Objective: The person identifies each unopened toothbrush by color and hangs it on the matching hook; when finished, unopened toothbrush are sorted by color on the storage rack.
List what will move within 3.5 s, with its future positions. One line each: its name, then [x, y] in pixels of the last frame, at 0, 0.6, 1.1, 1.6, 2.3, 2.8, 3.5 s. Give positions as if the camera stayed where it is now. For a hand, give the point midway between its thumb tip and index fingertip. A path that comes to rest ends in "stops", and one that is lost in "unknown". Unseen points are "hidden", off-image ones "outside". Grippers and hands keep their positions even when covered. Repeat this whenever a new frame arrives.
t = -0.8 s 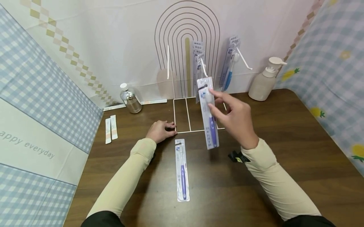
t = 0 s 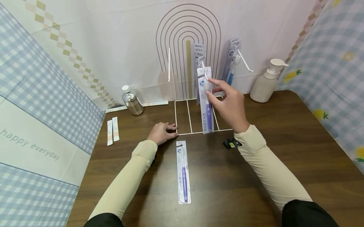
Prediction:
packaged purple toothbrush: [206, 100] [202, 87] [200, 81] stops
packaged purple toothbrush: [183, 172] [183, 172] [183, 172] [183, 172] [186, 169] [198, 134] [208, 104]
right hand: [209, 85] [205, 74] [197, 105] [184, 150] [186, 148] [199, 121] [213, 92]

